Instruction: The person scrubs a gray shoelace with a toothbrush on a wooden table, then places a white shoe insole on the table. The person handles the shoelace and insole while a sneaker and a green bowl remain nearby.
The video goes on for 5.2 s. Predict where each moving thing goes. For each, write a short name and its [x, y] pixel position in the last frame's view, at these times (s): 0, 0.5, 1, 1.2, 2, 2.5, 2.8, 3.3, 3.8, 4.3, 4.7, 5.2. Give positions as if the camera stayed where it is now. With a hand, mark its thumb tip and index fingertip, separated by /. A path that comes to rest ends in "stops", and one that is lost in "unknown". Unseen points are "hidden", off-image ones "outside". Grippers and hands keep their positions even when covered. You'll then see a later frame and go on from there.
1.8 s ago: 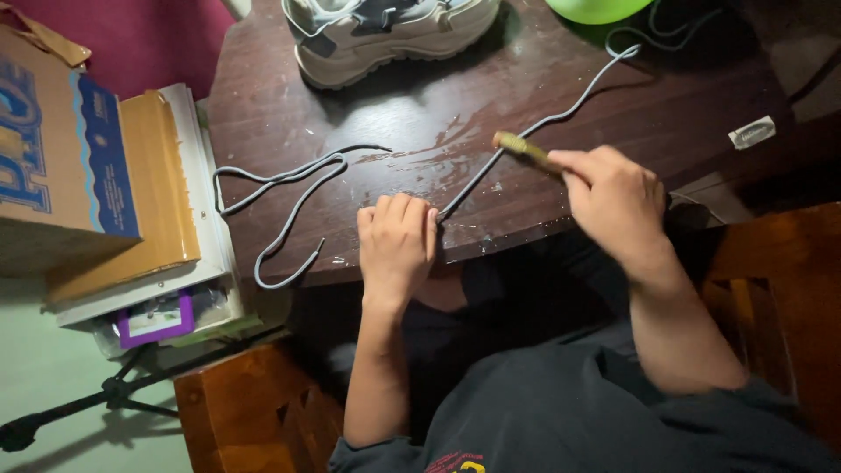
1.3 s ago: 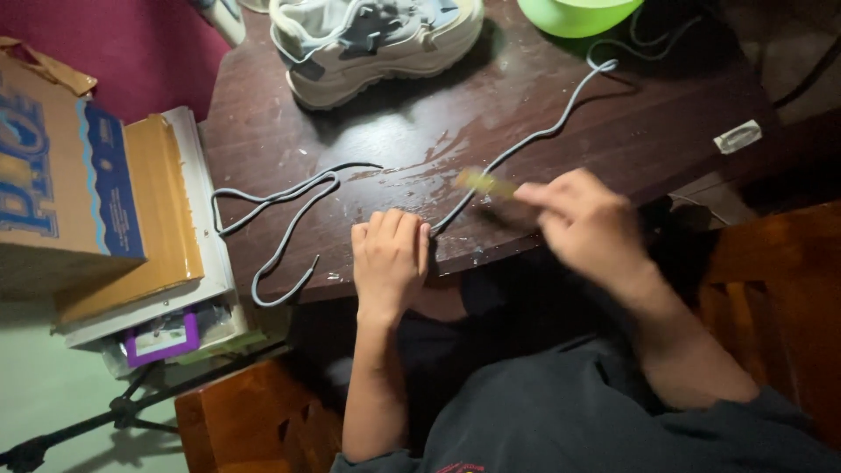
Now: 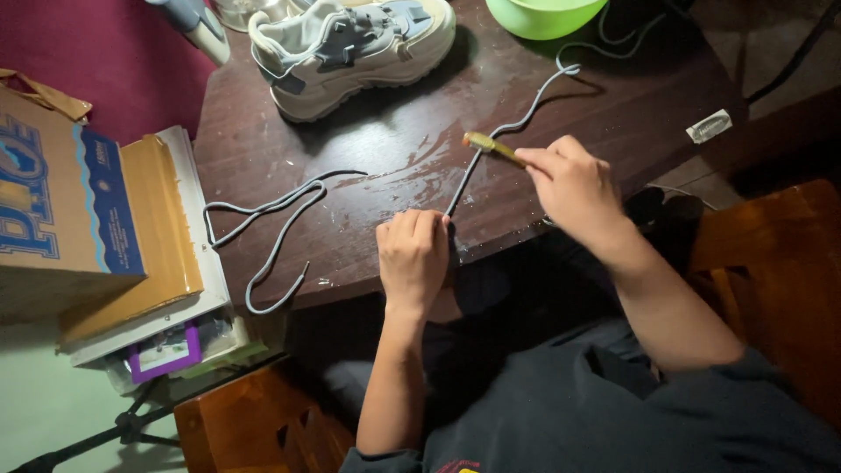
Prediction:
yellow toothbrush: [518, 158] [507, 204] [517, 195] [554, 160] [536, 196] [555, 157] [535, 185] [540, 187] [537, 171] [548, 140] [514, 187] [548, 135]
gray shoelace: [473, 163] [488, 159] [506, 144] [501, 154] [519, 149] [502, 158] [518, 149] [516, 136] [484, 167] [464, 173] [483, 148] [475, 164]
left hand: [443, 218]/[439, 223] [444, 229]/[435, 233] [431, 272]/[428, 274] [429, 279]/[427, 280] [398, 300]/[394, 298] [407, 301]/[404, 300] [408, 293]/[399, 292] [488, 216]/[478, 205] [445, 226]/[449, 217] [413, 253]/[403, 234] [459, 192]/[453, 186] [444, 197]/[451, 198]
right hand: [533, 170]/[519, 157] [523, 214]/[512, 200] [532, 214]/[528, 208] [567, 174]/[559, 160] [559, 213]/[545, 194] [572, 174]/[561, 157] [551, 200]/[539, 182] [551, 199]/[544, 186] [553, 186]/[544, 174] [560, 157]/[555, 150] [532, 207]/[522, 191] [565, 156]/[556, 137]

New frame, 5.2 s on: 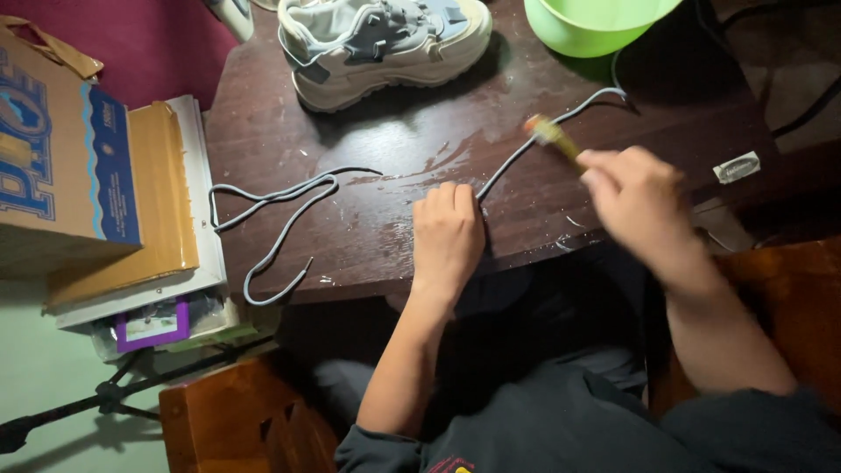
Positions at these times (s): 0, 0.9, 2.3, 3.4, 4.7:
yellow toothbrush: [576, 155] [580, 163] [597, 152] [572, 169] [573, 171]
gray shoelace: [497, 176] [492, 190] [502, 185] [500, 190] [521, 167]
left hand: [461, 206]/[467, 208] [460, 225]/[451, 228] [460, 222]/[445, 245] [461, 224]/[442, 249] [518, 202]/[490, 166]
right hand: [590, 179]/[583, 158] [594, 182]/[585, 164] [610, 169]/[602, 151] [590, 189]/[580, 172] [586, 195]/[579, 176]

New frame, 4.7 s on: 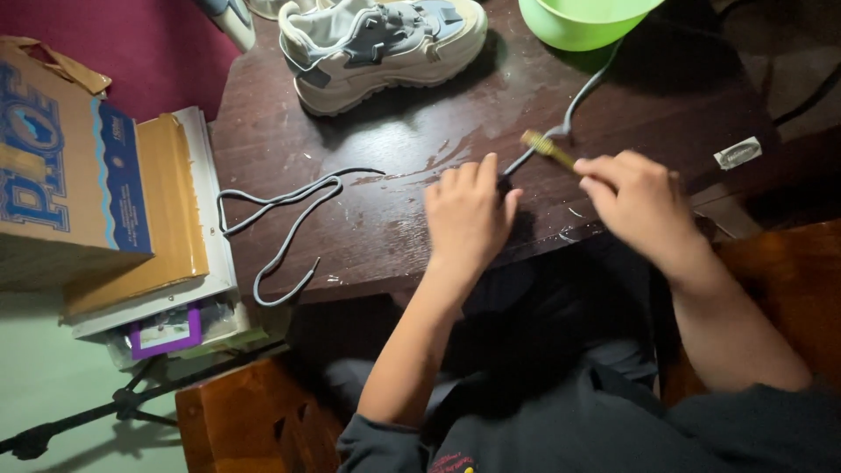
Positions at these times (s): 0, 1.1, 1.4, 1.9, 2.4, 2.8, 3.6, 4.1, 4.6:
yellow toothbrush: [573, 163] [584, 151] [617, 128] [575, 183] [640, 107] [656, 102] [634, 106] stops
gray shoelace: [520, 160] [496, 183] [506, 176] [506, 179] [510, 175] [498, 177] [492, 181] stops
left hand: [519, 195]/[490, 161] [450, 235]/[441, 237] [450, 235]/[442, 237] [449, 237]/[441, 239] [439, 244]/[436, 247] [404, 248]/[406, 259] [393, 237]/[396, 251] [402, 246]/[401, 261] [404, 247]/[403, 264]
right hand: [586, 186]/[579, 167] [601, 170]/[591, 153] [632, 147]/[623, 129] [590, 195]/[579, 179] [655, 129]/[648, 113] [670, 121]/[664, 103] [647, 123]/[642, 108] stops

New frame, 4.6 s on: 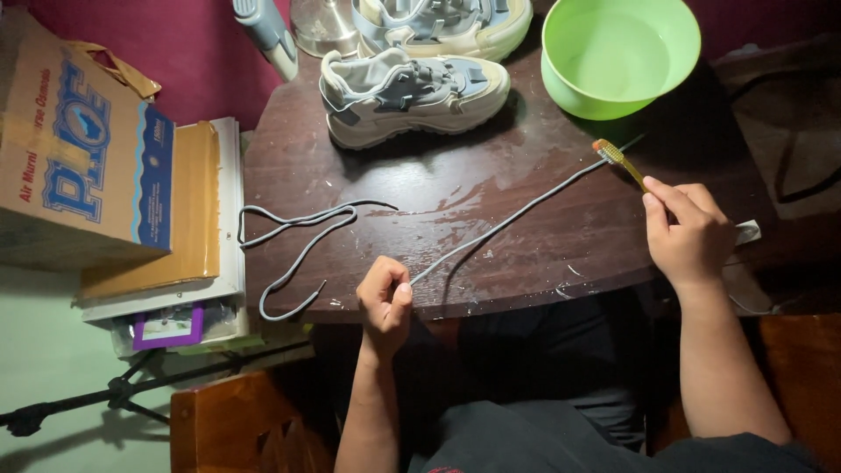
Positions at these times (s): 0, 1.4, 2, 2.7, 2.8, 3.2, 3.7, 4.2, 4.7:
yellow toothbrush: [637, 177] [657, 167] [657, 167] [658, 167] [658, 167] [631, 193] [651, 202] stops
left hand: [404, 282]/[402, 296] [405, 278]/[404, 293] [408, 287]/[407, 299] [409, 286]/[409, 296] [410, 288]/[409, 298] [415, 287]/[415, 291] [425, 278]/[421, 286] stops
right hand: [654, 194]/[649, 181] [669, 190]/[667, 175] [670, 190]/[669, 175] [670, 190]/[670, 175] [671, 191]/[670, 175] [645, 201]/[648, 176] [524, 374]/[552, 387] [502, 315]/[500, 316] [479, 297]/[470, 294]

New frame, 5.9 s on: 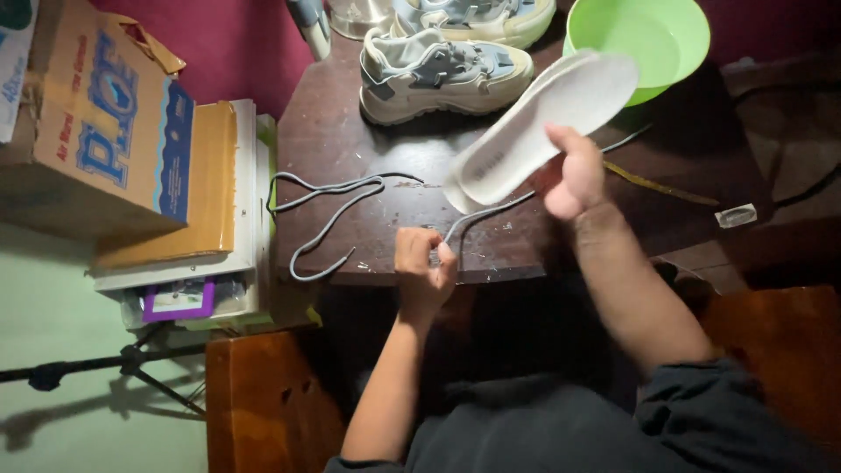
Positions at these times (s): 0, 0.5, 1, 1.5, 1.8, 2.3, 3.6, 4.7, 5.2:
gray shoelace: [484, 213] [477, 162] [574, 192] [511, 216] [581, 149] [584, 156] [577, 240] [431, 183] [471, 228]
white insole with GSI logo: [549, 125] [513, 157] stops
white insole: [523, 118] [492, 174] stops
left hand: [441, 244]/[439, 250] [471, 260]/[477, 246] [436, 288]/[426, 291] [307, 332]/[309, 343] [512, 323]/[486, 329] [357, 270]/[374, 307] [473, 280]/[485, 290] [392, 267]/[411, 276] [455, 269]/[465, 303]
right hand: [546, 115]/[543, 128] [520, 295]/[529, 224] [664, 236]/[684, 220] [722, 153]/[744, 64] [555, 275]/[551, 290] [643, 219]/[642, 200] [684, 278]/[658, 302] [512, 288]/[497, 290] [482, 291]/[474, 295]

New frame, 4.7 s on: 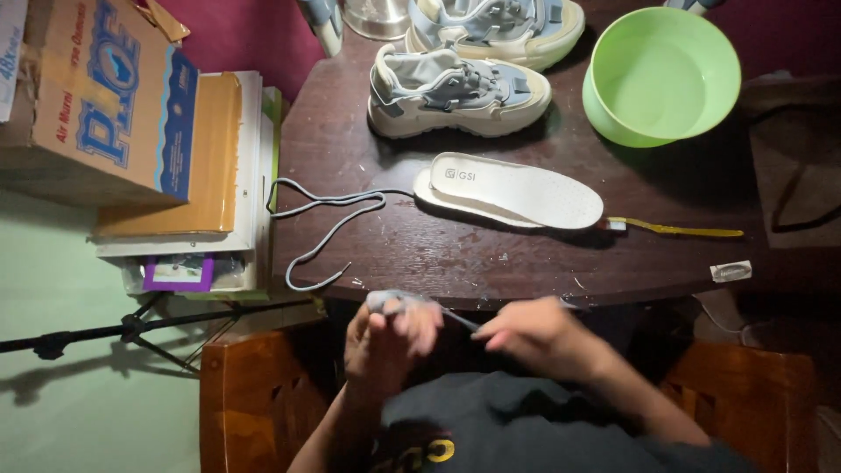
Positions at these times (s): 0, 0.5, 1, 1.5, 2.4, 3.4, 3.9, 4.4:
gray shoelace: [410, 305] [450, 330] [438, 316] [355, 226] [361, 222] stops
white insole with GSI logo: [516, 189] [516, 189] [516, 189] [516, 189] [478, 237] [582, 297] [632, 319] [618, 288]
white insole: [490, 212] [490, 212] [490, 212] [490, 212] [471, 233] [557, 298] [605, 318] [540, 293]
white and gray-blue sneaker: [457, 96] [457, 96] [457, 96] [457, 96] [457, 96] [457, 96] [507, 168] [501, 167]
left hand: [376, 323]/[395, 328] [441, 312]/[447, 343] [458, 319]/[449, 339] [338, 209]/[334, 216] [441, 300]/[432, 229] [428, 140]/[414, 104] [526, 257]/[517, 243] [522, 295]/[496, 227]
right hand: [493, 341]/[479, 339] [464, 339]/[457, 337] [450, 315]/[453, 327] [427, 238]/[430, 198] [490, 264]/[452, 232] [588, 308]/[589, 309] [635, 332]/[632, 326] [658, 326]/[635, 321]

